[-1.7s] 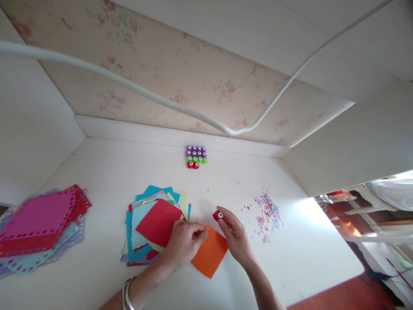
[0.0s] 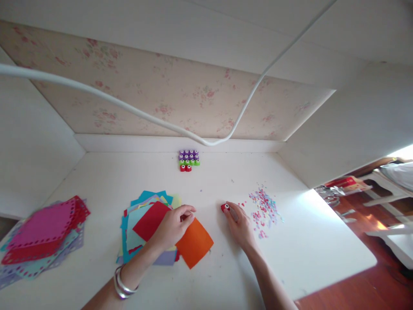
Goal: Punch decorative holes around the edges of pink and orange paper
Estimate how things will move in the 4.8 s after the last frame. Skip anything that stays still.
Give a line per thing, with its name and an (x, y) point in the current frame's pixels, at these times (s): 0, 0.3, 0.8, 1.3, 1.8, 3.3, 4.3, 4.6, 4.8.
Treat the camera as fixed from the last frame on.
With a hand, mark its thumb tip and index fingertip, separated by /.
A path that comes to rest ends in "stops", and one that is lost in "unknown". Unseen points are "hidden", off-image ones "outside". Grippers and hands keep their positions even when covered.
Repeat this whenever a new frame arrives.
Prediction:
orange paper square: (195, 243) (199, 230) (202, 228) (198, 229) (206, 207) (201, 212) (199, 217) (197, 225) (201, 235)
red craft punch: (225, 208) (229, 206) (238, 187) stops
left hand: (194, 215)/(197, 213) (202, 206)/(206, 204) (198, 239)/(201, 229) (175, 228)/(180, 224) (177, 228)/(182, 222) (197, 232)/(202, 227) (191, 220)/(195, 221) (186, 209)/(194, 214) (192, 208)/(198, 215)
right hand: (226, 209)/(225, 204) (230, 208)/(228, 203) (236, 186)/(239, 190) (205, 222)/(199, 208) (217, 214)/(211, 214) (206, 230)/(202, 232) (233, 210)/(233, 211) (261, 207)/(261, 203) (232, 213)/(230, 202)

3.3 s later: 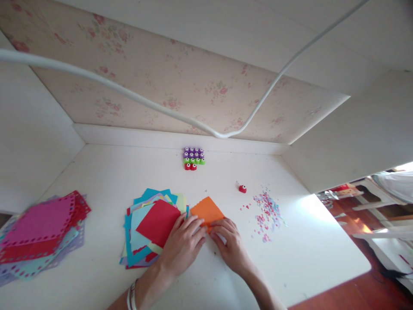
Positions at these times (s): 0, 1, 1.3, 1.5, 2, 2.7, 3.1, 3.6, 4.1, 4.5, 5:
orange paper square: (206, 214) (206, 220) (206, 229) (210, 240) (205, 233) (206, 210) (205, 211) (205, 220) (207, 226) stops
red craft punch: (194, 166) (194, 166) (194, 166) (194, 166) (194, 166) (194, 166) (203, 174) (223, 212) (227, 211) (224, 213) (223, 214)
left hand: (204, 235)/(209, 230) (199, 223)/(203, 224) (197, 213)/(203, 218) (203, 212)/(207, 218) (207, 208)/(209, 211) (206, 226)/(205, 210) (198, 214)/(197, 201) (194, 218)/(201, 212) (198, 214)/(204, 207) (197, 214)/(204, 213) (197, 214)/(203, 213)
right hand: (213, 233)/(209, 235) (242, 214)/(240, 214) (267, 212)/(266, 206) (242, 218)/(238, 206) (219, 224)/(215, 222) (200, 175)/(195, 168) (205, 176)/(202, 173) (227, 214)/(226, 211) (230, 214)/(229, 210) (227, 215)/(226, 211) (226, 215)/(226, 212)

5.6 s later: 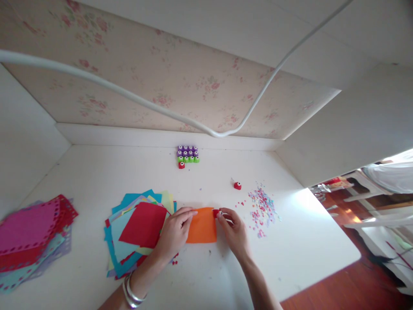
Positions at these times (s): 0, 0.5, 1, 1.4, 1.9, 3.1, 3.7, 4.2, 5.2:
orange paper square: (202, 226) (204, 225) (208, 227) (208, 227) (208, 227) (208, 227) (208, 227) (205, 240) (204, 248)
red craft punch: (217, 213) (214, 215) (212, 214) (211, 214) (211, 214) (212, 213) (218, 214) (211, 222) (238, 197)
left hand: (190, 216)/(198, 214) (195, 221)/(200, 213) (204, 234)/(207, 222) (204, 235)/(208, 224) (205, 235)/(207, 224) (204, 234)/(207, 224) (204, 235)/(207, 227) (203, 229)/(202, 213) (197, 230)/(205, 221)
right hand: (219, 214)/(219, 211) (216, 217)/(215, 211) (218, 222)/(213, 215) (218, 222)/(212, 214) (218, 223)/(212, 214) (214, 218)/(208, 220) (222, 217)/(219, 211) (216, 228)/(210, 222) (240, 198)/(238, 195)

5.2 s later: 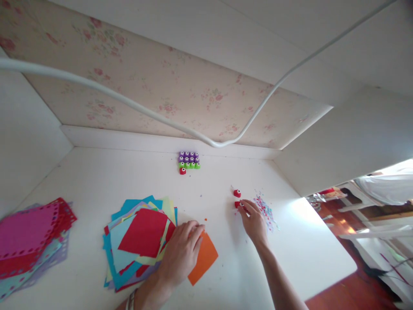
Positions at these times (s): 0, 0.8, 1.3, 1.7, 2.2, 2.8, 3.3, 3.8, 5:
red craft punch: (238, 205) (235, 200) (235, 200) (235, 198) (237, 198) stops
red craft punch: (183, 171) (183, 171) (183, 171) (183, 171) (183, 171) (183, 171) (183, 171) (182, 170) (213, 229)
left hand: (199, 238)/(206, 228) (197, 238)/(205, 231) (198, 238)/(205, 232) (198, 238)/(205, 232) (198, 238)/(205, 233) (197, 239)/(204, 234) (197, 238)/(204, 233) (197, 240)/(191, 226) (202, 235)/(202, 232)
right hand: (240, 206)/(238, 203) (248, 195)/(247, 195) (245, 196)/(244, 190) (237, 201)/(235, 187) (246, 200)/(231, 186) (234, 195)/(229, 194) (233, 195)/(226, 182) (186, 176)/(182, 168) (216, 229)/(212, 222)

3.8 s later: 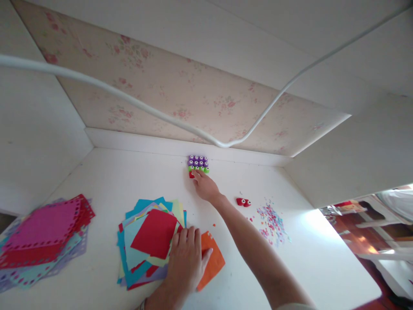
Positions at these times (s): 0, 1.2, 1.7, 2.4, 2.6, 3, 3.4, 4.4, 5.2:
red craft punch: (192, 174) (223, 236) (221, 236) (217, 237) (217, 238) (218, 239) (216, 236) stops
left hand: (206, 245)/(199, 231) (212, 241)/(211, 238) (211, 241)/(211, 240) (210, 239)/(210, 232) (210, 242)/(210, 228) (214, 273)/(216, 257) stops
right hand: (196, 180)/(192, 171) (226, 235)/(222, 228) (222, 238)/(219, 230) (217, 241)/(215, 235) (218, 242)/(214, 236) (223, 237)/(217, 233) (219, 234)/(214, 236) (216, 233)/(211, 229) (218, 231)/(213, 225)

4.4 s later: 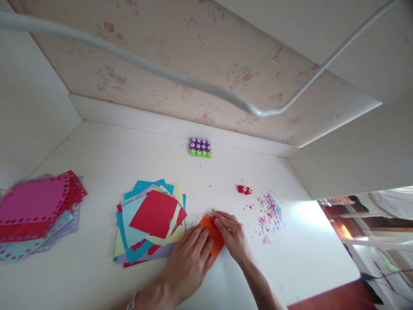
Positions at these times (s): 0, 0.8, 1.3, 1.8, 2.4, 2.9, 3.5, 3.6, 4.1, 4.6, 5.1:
orange paper square: (213, 238) (213, 238) (215, 247) (208, 257) (208, 255) (212, 240) (211, 234) (212, 233) stops
red craft punch: (215, 220) (215, 219) (221, 229) (218, 230) (231, 212) (254, 201) (256, 192) stops
left hand: (213, 255)/(214, 240) (210, 256)/(214, 242) (209, 246)/(209, 227) (208, 240)/(205, 220) (204, 240)/(208, 226) (205, 232)/(211, 221) (206, 248)/(209, 237) (206, 248)/(209, 237) (207, 247)/(210, 233) stops
right hand: (217, 219)/(211, 215) (218, 217)/(213, 211) (221, 232)/(213, 223) (221, 233)/(213, 226) (237, 208)/(228, 207) (256, 198)/(253, 195) (257, 188)/(253, 189) (257, 188)/(252, 188) (252, 197)/(251, 186) (253, 195)/(253, 184) (258, 191)/(255, 185)

